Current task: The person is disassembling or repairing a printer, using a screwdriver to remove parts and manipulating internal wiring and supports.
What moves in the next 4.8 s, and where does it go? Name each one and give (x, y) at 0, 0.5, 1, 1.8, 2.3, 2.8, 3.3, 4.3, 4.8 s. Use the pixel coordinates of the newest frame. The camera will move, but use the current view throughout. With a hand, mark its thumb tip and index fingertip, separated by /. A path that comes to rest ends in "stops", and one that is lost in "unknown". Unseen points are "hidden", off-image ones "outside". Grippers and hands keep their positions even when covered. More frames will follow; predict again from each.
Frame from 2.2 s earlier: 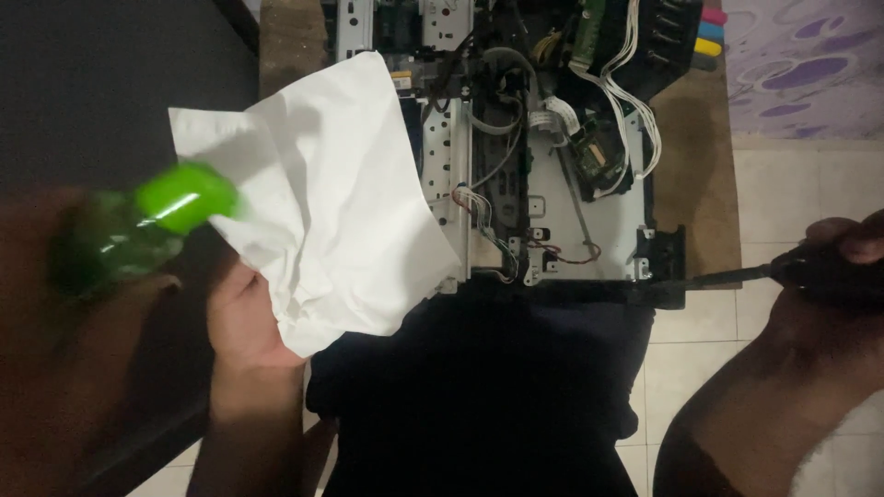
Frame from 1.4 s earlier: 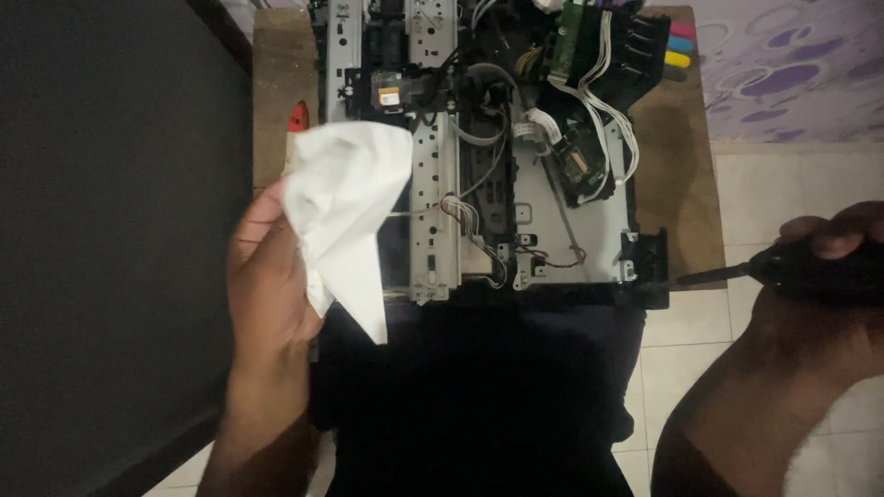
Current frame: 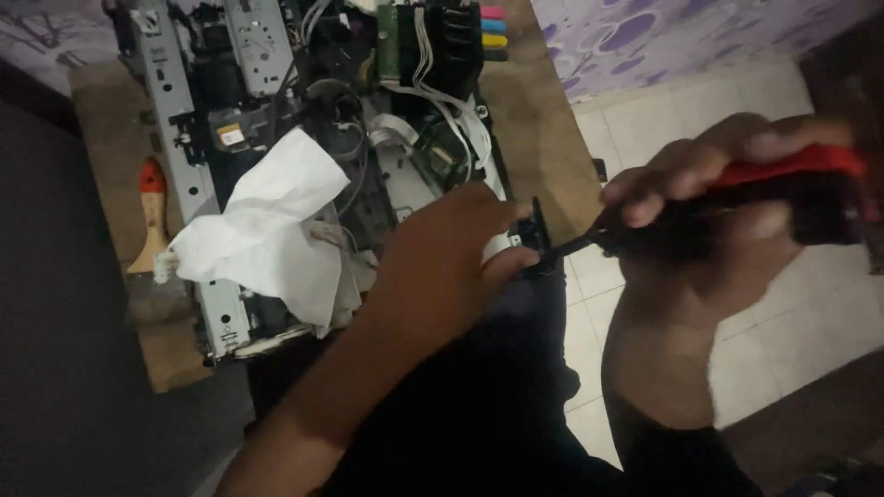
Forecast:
red and black screwdriver: (711, 214) (680, 213) (661, 218) (655, 233) (649, 252) (644, 220) (667, 218) (642, 219) (627, 226)
left hand: (526, 263)/(523, 212) (541, 264)/(549, 231) (543, 252)/(541, 251) (555, 258)/(542, 247) (542, 252)/(542, 246) (538, 261)/(532, 258) (564, 261)/(538, 248) (562, 262)/(553, 239) (544, 265)/(555, 234)
right hand: (773, 230)/(769, 151) (667, 209)/(701, 163) (632, 218)/(670, 167) (660, 286)/(661, 183) (614, 308)/(630, 214) (613, 248)/(646, 157) (615, 232)/(714, 166) (580, 243)/(666, 167) (557, 264)/(643, 183)

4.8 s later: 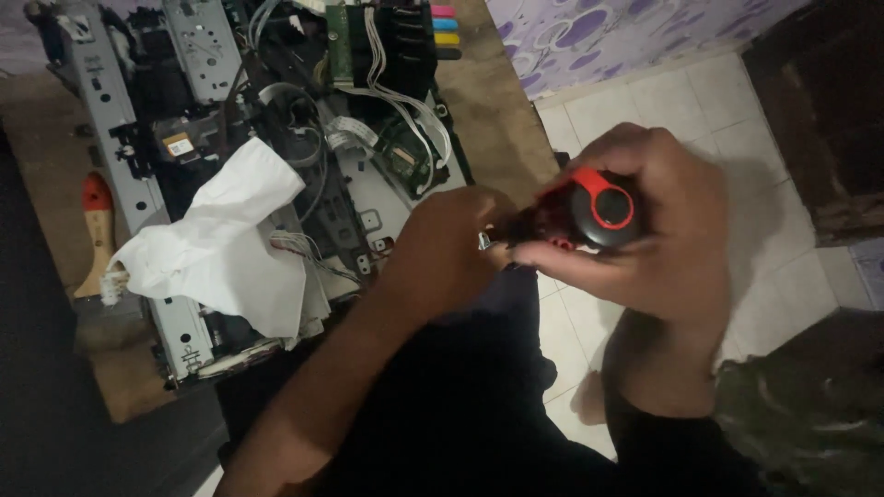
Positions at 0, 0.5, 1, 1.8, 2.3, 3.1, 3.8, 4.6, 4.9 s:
white tissue: (224, 243) (224, 243) (224, 243) (224, 243) (224, 243) (194, 235) (210, 219) (331, 299) (413, 277)
red and black screwdriver: (573, 214) (588, 201) (584, 212) (574, 208) (571, 209) (647, 89) (459, 119) stops
left hand: (504, 259)/(512, 227) (511, 253)/(513, 225) (516, 253)/(503, 237) (514, 249)/(506, 242) (508, 246)/(498, 241) (93, 271)/(32, 203) (153, 273)/(100, 179) (283, 373)/(252, 264) (386, 340)/(383, 237)
right hand: (511, 256)/(584, 170) (525, 213)/(629, 153) (546, 232)/(584, 168) (535, 243)/(598, 136) (520, 226)/(600, 144) (662, 73)/(667, 29) (459, 130)/(456, 84) (517, 101)/(513, 85) (637, 212)/(654, 161)

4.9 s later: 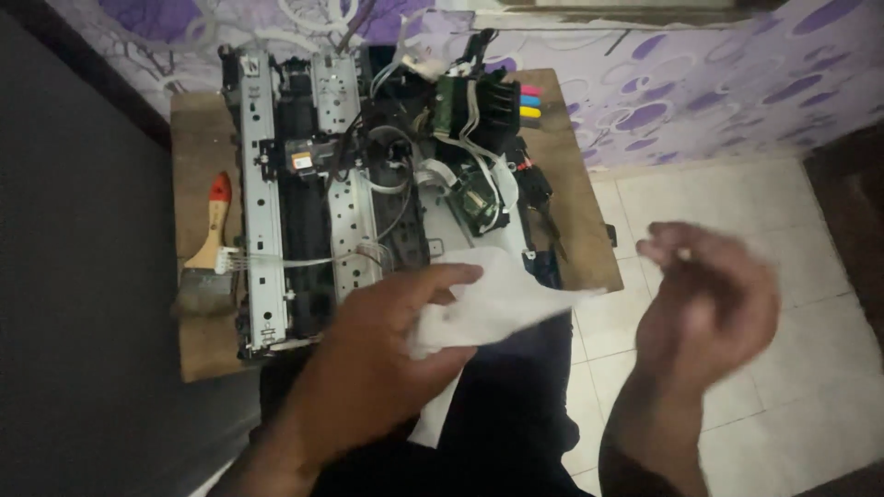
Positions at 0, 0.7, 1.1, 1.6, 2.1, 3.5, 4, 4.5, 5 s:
white tissue: (483, 315) (461, 351) (487, 368) (510, 416) (603, 372) (673, 332) (641, 330) (641, 352) (704, 311)
left hand: (460, 360)/(474, 275) (435, 367)/(447, 269) (478, 393)/(481, 342) (482, 418)/(501, 378) (235, 331)/(189, 264) (286, 325)/(270, 323) (192, 409)/(63, 370) (220, 402)/(82, 409) (247, 424)/(167, 388)
right hand: (689, 292)/(706, 254) (492, 365)/(485, 344) (483, 388)/(505, 357) (535, 409)/(513, 388) (622, 361)/(628, 334) (683, 319)/(693, 299) (656, 326)/(662, 298) (649, 339)/(654, 321) (704, 314)/(725, 288)

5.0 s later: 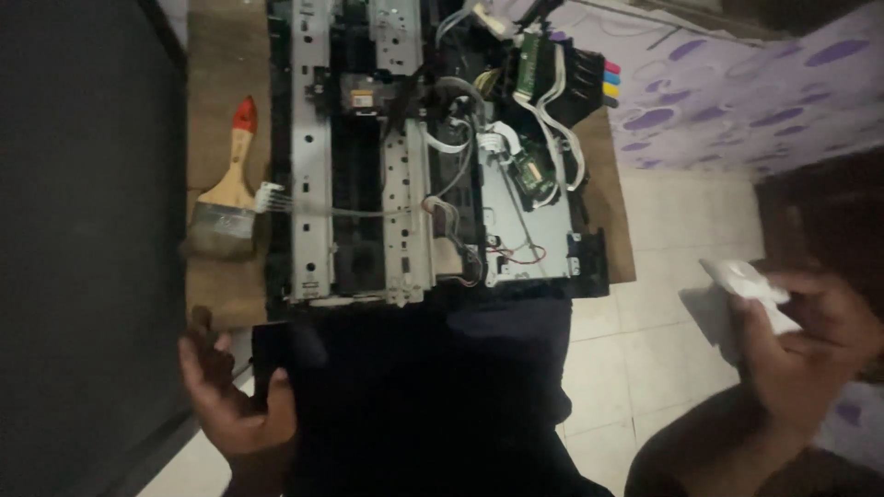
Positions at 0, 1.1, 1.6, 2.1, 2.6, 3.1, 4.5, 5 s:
white tissue: (735, 301) (664, 283) (643, 228) (670, 271) (641, 318) (594, 293) (527, 282) (499, 270)
bundle of thin wires: (443, 221) (443, 221) (443, 221) (443, 221) (443, 221) (459, 228) (497, 213) (508, 211)
left hand: (275, 381)/(190, 338) (202, 292)/(164, 257) (273, 291)/(198, 215) (273, 292)/(203, 219) (400, 238)/(449, 171) (455, 232)/(456, 230) (497, 206)/(478, 248) (504, 220)/(480, 256)
right hand: (743, 304)/(772, 281) (699, 268)/(687, 253) (600, 242)/(677, 200) (706, 258)/(697, 229) (674, 304)/(666, 286) (606, 287)/(608, 264) (532, 255)/(538, 251) (496, 269)/(505, 243)

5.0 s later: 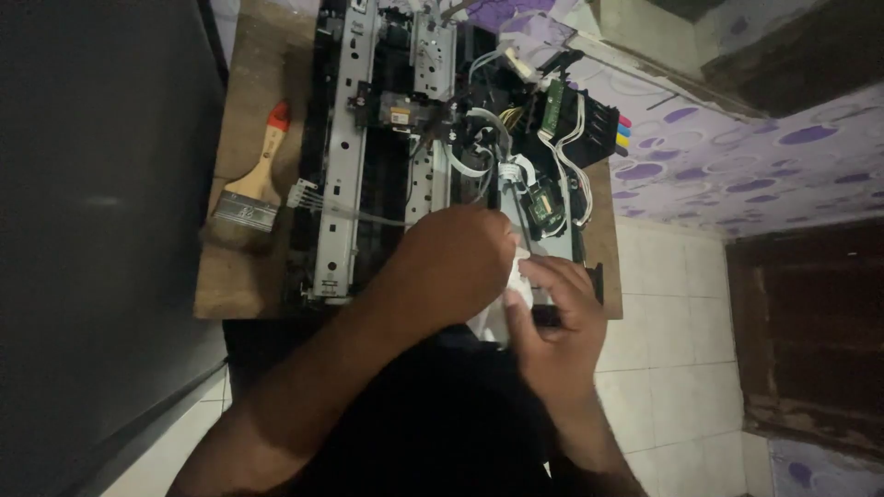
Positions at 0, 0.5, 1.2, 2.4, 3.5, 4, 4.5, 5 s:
white tissue: (508, 293) (523, 291) (522, 294) (506, 303) (511, 306) (557, 302) (495, 314) (481, 309)
bundle of thin wires: (511, 239) (510, 246) (509, 256) (509, 234) (505, 241) (495, 238) (496, 244) (480, 241)
left hand: (516, 246)/(488, 278) (524, 266)/(511, 214) (523, 292)/(503, 272) (520, 227)/(503, 260) (521, 246)/(512, 258) (510, 241)/(497, 257) (501, 251)/(499, 259) (484, 250)/(485, 261)
right hand: (505, 291)/(516, 267) (516, 271)/(519, 283) (533, 278)/(524, 271) (496, 274)/(507, 284) (509, 278)/(513, 282) (577, 286)/(579, 282) (472, 310)/(498, 286) (472, 305)/(483, 303)

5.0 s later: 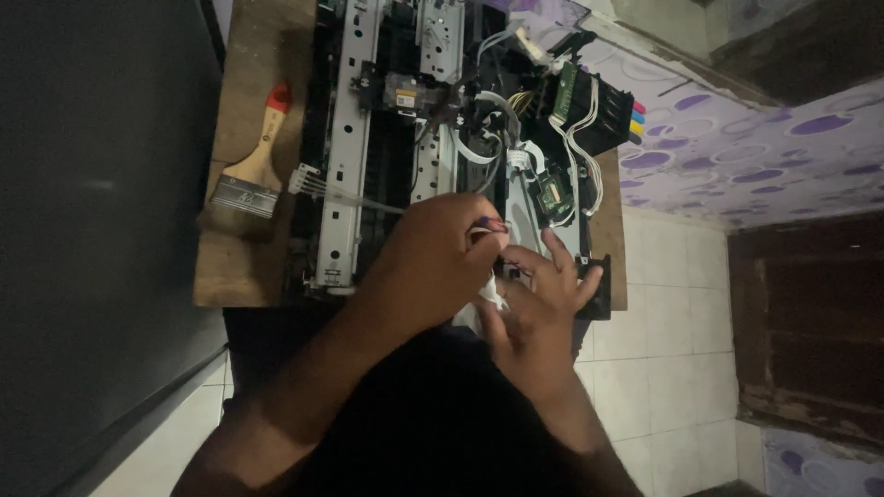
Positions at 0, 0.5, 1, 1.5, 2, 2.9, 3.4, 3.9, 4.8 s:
white tissue: (486, 298) (480, 310) (507, 309) (496, 311) (485, 311) (496, 306) (491, 317) (495, 321) (488, 314)
bundle of thin wires: (486, 228) (481, 229) (479, 231) (473, 230) (481, 239) (496, 256) (492, 260) (502, 268) (485, 259)
left hand: (495, 237)/(494, 249) (485, 238)/(486, 249) (485, 238)/(486, 245) (479, 232)/(479, 243) (486, 249)/(485, 255) (496, 266)/(505, 253) (506, 259)/(494, 263) (504, 260)/(496, 279) (477, 247)/(474, 255)
right hand: (477, 294)/(488, 292) (472, 293)/(490, 302) (507, 289)/(502, 281) (496, 301)/(500, 278) (479, 288)/(477, 288) (489, 284)/(492, 273) (485, 287)/(491, 278) (494, 286)/(500, 292) (488, 283)/(490, 283)

